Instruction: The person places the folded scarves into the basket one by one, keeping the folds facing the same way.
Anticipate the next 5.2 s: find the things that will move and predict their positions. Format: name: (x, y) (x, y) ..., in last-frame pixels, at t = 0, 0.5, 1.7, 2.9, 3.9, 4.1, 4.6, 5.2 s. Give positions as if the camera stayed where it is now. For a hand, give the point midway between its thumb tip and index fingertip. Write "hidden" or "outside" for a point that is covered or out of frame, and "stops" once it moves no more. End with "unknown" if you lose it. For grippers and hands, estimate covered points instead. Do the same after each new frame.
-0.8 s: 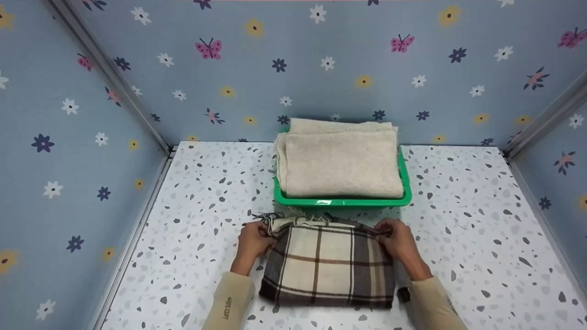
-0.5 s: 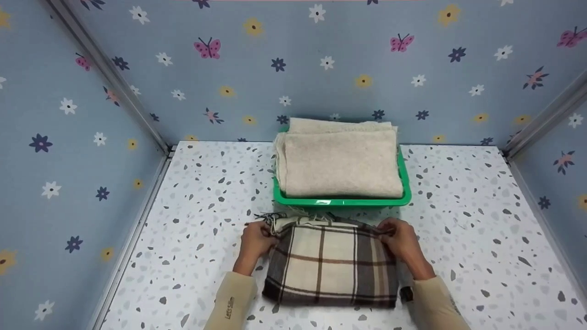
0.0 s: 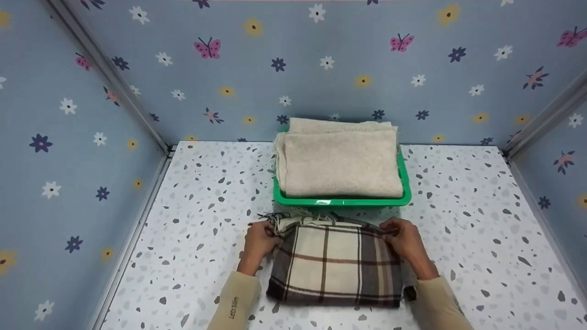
left hand: (271, 233) (276, 233) (282, 233) (282, 224) stops
right hand: (376, 228) (383, 229) (388, 229) (393, 227) (388, 227) (384, 227) (388, 229) (391, 227)

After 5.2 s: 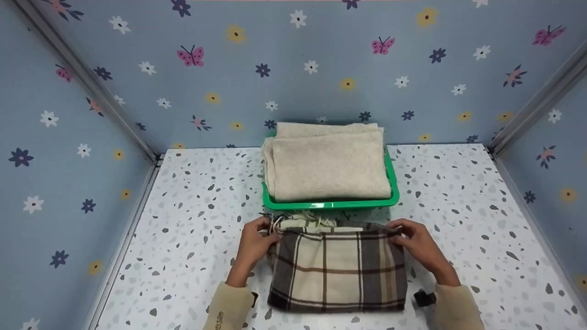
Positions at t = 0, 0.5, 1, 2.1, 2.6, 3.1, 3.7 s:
brown and cream plaid scarf: (338, 268) (339, 261) (342, 241) (339, 181) (334, 167) (329, 165) (329, 163)
left hand: (271, 228) (271, 225) (272, 213) (261, 153) (258, 139) (261, 138) (281, 159)
right hand: (380, 228) (388, 226) (397, 212) (399, 149) (391, 132) (378, 126) (358, 147)

